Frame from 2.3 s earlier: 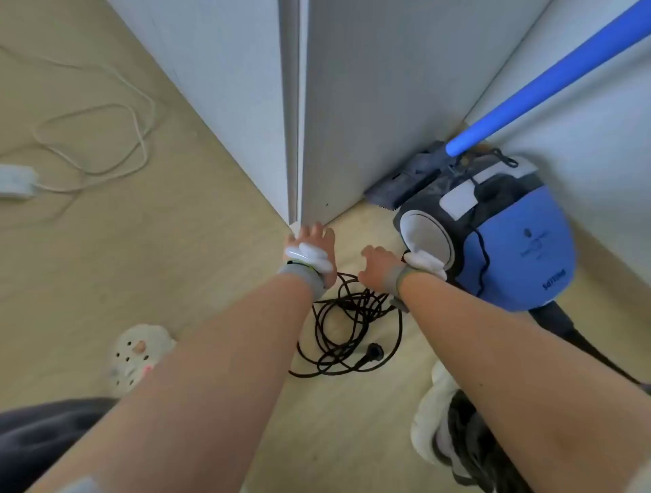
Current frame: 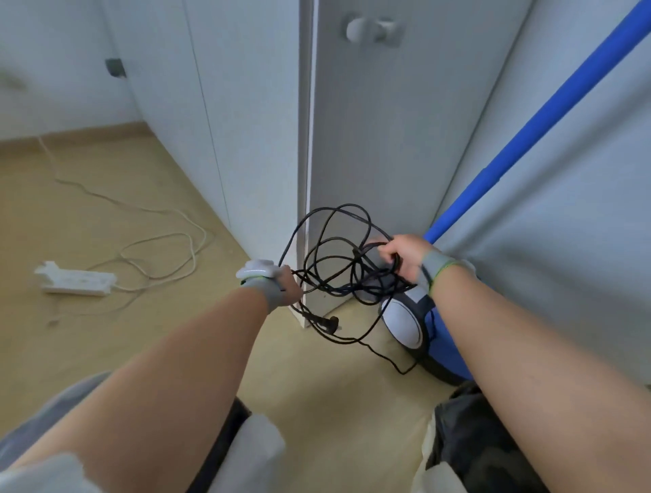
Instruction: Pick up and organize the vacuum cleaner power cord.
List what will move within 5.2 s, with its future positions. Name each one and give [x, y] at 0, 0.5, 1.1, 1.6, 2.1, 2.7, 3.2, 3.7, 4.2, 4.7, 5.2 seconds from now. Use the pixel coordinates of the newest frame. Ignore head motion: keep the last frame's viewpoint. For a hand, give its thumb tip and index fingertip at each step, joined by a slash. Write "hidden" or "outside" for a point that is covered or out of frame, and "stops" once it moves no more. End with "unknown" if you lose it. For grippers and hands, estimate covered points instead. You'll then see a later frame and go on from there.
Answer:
black vacuum power cord: [344, 272] [336, 243] [345, 250] [330, 252] [327, 256] [308, 289] [313, 296] [321, 286] [330, 292] [329, 300] [325, 304]
left hand: [299, 290]/[282, 282] [296, 247]/[301, 254] [314, 212]/[322, 222] [322, 217]/[327, 224] [319, 213]/[326, 221] [300, 251]/[308, 249] [302, 241]/[314, 245] [316, 232]/[318, 242] [301, 255]/[311, 253] [316, 244]/[313, 260] [308, 234]/[311, 246]
right hand: [379, 253]/[382, 253] [388, 228]/[379, 220] [393, 242]/[388, 245] [357, 255]/[337, 255] [331, 279]/[327, 273] [362, 225]/[354, 233] [365, 234]/[364, 239] [355, 249]/[347, 255] [362, 241]/[363, 238] [362, 239]/[361, 237] [382, 243]/[379, 236]

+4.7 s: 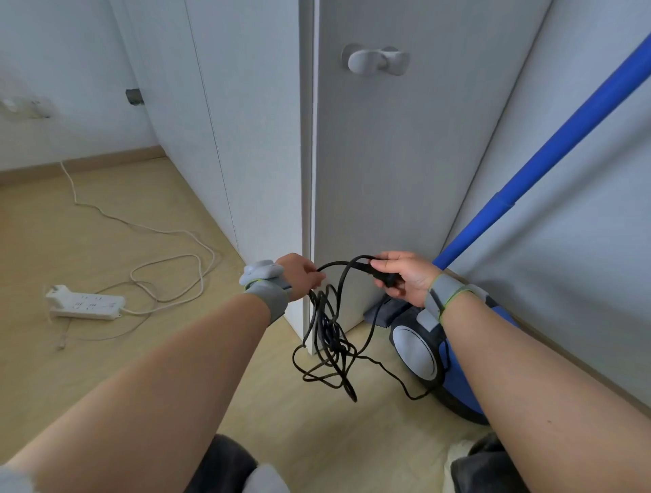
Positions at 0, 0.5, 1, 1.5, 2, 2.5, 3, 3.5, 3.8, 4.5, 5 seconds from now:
black vacuum power cord: [334, 333] [330, 337] [327, 327] [336, 329] [339, 328] [347, 336] [353, 329] [364, 325] [361, 328] [359, 328] [352, 331]
left hand: [321, 271]/[318, 288] [312, 261]/[316, 274] [322, 247]/[326, 258] [327, 240]/[333, 252] [329, 238]/[336, 249] [331, 245]/[334, 247] [323, 225]/[335, 252] [338, 259]/[344, 274] [339, 279]/[337, 292] [328, 274]/[321, 272] [321, 281]/[328, 287]
right hand: [369, 266]/[368, 264] [391, 269]/[387, 262] [395, 265]/[386, 267] [379, 287]/[361, 280] [339, 296]/[363, 297] [353, 300]/[354, 302] [370, 284]/[369, 287] [375, 279]/[379, 281] [376, 278]/[378, 284] [358, 281]/[357, 280] [356, 267]/[353, 280]

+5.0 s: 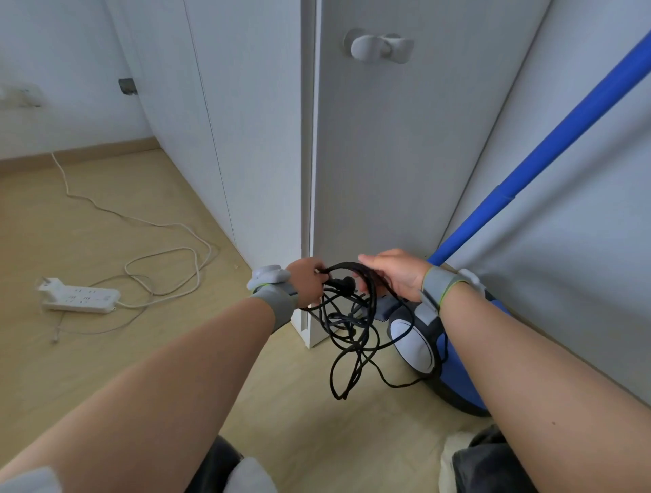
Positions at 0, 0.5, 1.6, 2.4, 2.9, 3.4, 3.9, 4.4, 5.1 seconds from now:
black vacuum power cord: [352, 323] [357, 316] [331, 323] [337, 308] [332, 303] [342, 300] [341, 315] [341, 312] [333, 317]
left hand: [320, 273]/[328, 279] [335, 270]/[343, 269] [338, 287]/[348, 288] [339, 241]/[345, 253] [332, 236]/[338, 246] [316, 243]/[320, 254] [304, 237]/[315, 243] [292, 235]/[307, 238] [308, 232]/[314, 236]
right hand: [356, 259]/[353, 272] [353, 269]/[357, 281] [390, 231]/[392, 238] [363, 310]/[348, 310] [339, 319]/[335, 315] [363, 295]/[359, 291] [357, 288]/[350, 282] [356, 270]/[352, 273] [344, 289]/[354, 290]

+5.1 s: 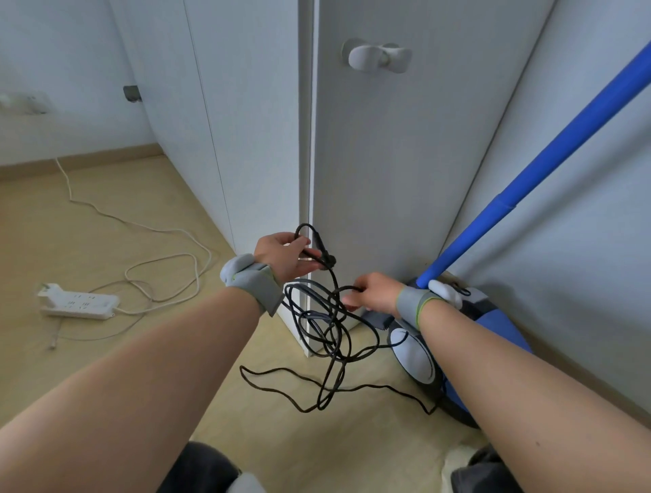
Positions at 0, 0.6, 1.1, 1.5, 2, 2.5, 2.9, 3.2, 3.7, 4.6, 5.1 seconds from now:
black vacuum power cord: [330, 327] [336, 336] [339, 328] [339, 342] [338, 341] [341, 343] [341, 349] [342, 353] [350, 341] [348, 340] [356, 343]
left hand: [305, 241]/[311, 245] [301, 243]/[307, 244] [307, 251]/[322, 254] [307, 249]/[327, 253] [330, 258]/[317, 253] [331, 260]/[331, 275] [351, 281]/[337, 301] [331, 292]/[330, 306] [315, 254]/[320, 250] [327, 222]/[333, 220] [338, 219]/[343, 216]
right hand: [341, 299]/[351, 300] [356, 316]/[359, 301] [361, 281]/[352, 274] [352, 279]/[349, 284] [349, 277]/[353, 291] [353, 275]/[357, 285] [351, 284]/[353, 294] [363, 285]/[364, 294] [392, 296]/[384, 269] [357, 322]/[375, 290] [357, 327]/[366, 310]

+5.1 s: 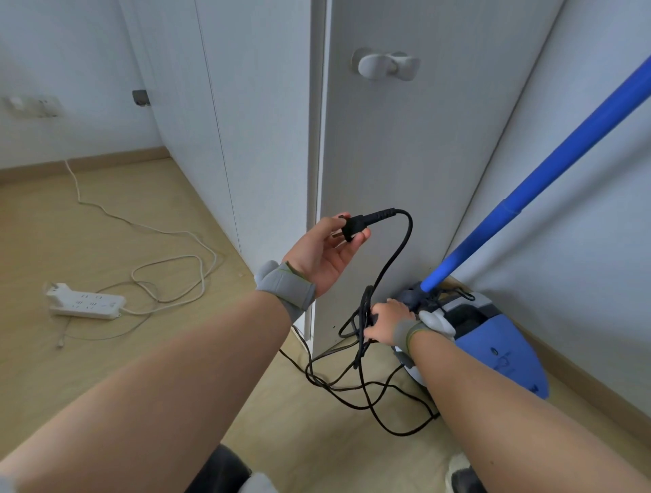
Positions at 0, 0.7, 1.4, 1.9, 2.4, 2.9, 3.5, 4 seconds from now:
black vacuum power cord: [362, 346] [370, 350] [372, 344] [363, 340] [359, 340] [355, 331] [361, 333] [362, 332]
left hand: [346, 223]/[351, 220] [332, 221]/[339, 220] [301, 225]/[308, 224] [310, 238]/[317, 236] [318, 222]/[326, 220] [323, 216]/[332, 213] [302, 241]/[307, 236] [310, 257]/[317, 252]
right hand: [363, 330]/[371, 313] [377, 328]/[375, 329] [384, 318]/[376, 315] [375, 303]/[367, 294] [354, 305]/[349, 302] [350, 297]/[357, 294] [374, 285]/[374, 288] [365, 267]/[363, 270]

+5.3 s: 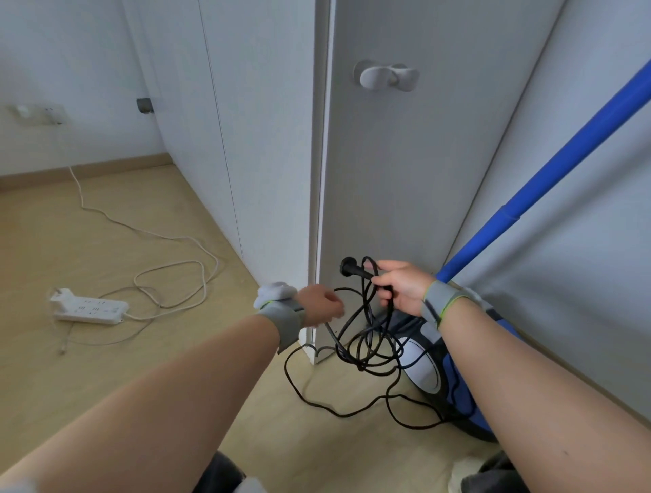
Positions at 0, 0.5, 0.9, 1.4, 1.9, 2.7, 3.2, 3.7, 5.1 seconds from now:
black vacuum power cord: [370, 337] [354, 361] [361, 358] [365, 359] [356, 370] [334, 355] [351, 365] [318, 359] [342, 336]
left hand: [342, 308]/[343, 305] [308, 291]/[313, 297] [301, 316]/[307, 291] [338, 374]/[337, 352] [322, 350]/[320, 366] [306, 326]/[310, 316] [331, 340]/[336, 352] [336, 303]/[336, 317] [327, 250]/[339, 264]
right hand: [372, 283]/[360, 266] [374, 280]/[364, 278] [373, 260]/[365, 259] [387, 249]/[391, 248] [399, 245]/[393, 247] [397, 241]/[390, 242] [401, 237]/[400, 238] [409, 245]/[407, 253] [341, 323]/[346, 319]

